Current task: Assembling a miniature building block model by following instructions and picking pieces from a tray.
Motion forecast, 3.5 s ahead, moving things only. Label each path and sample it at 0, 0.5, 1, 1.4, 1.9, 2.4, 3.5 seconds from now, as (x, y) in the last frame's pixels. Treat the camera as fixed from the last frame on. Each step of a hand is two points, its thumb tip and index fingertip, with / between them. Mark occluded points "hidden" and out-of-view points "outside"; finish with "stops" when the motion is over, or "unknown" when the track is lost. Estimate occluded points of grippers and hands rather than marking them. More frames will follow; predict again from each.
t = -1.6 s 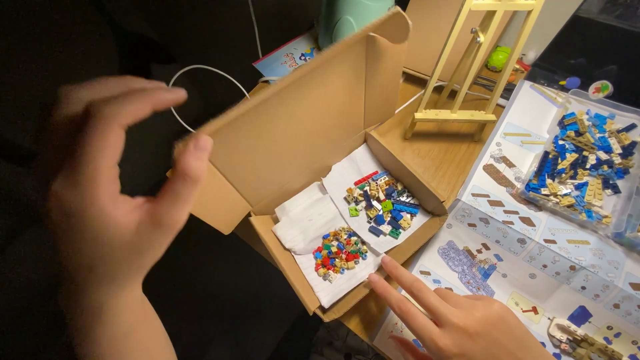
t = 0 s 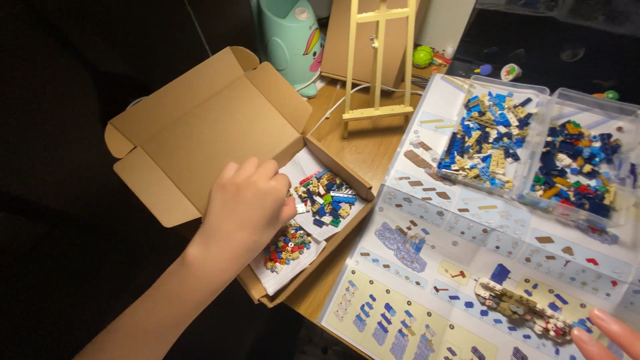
small tan building block piece: hidden hidden (624, 325) outside outside outside outside
left hand: (291, 197)/(276, 198) (522, 335)/(525, 314) outside (605, 325)/(608, 306) (577, 336)/(579, 327) outside outside

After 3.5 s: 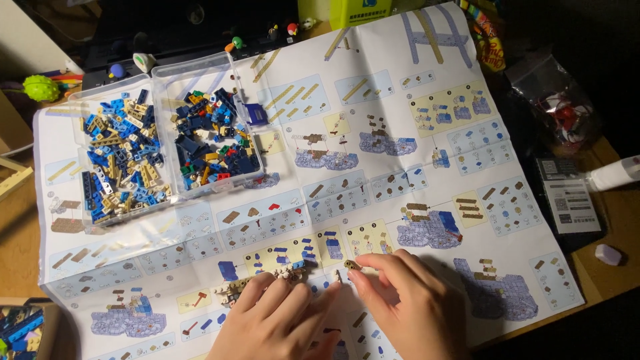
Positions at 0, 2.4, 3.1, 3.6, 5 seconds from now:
left hand: (337, 325)/(336, 288) (321, 280)/(284, 294) (198, 262)/(205, 231) (257, 242)/(239, 237) (218, 235)/(216, 241)
right hand: (355, 271)/(360, 263) (394, 238)/(396, 185) (274, 136)/(255, 115) (230, 110)/(227, 112) (152, 154)/(161, 146)

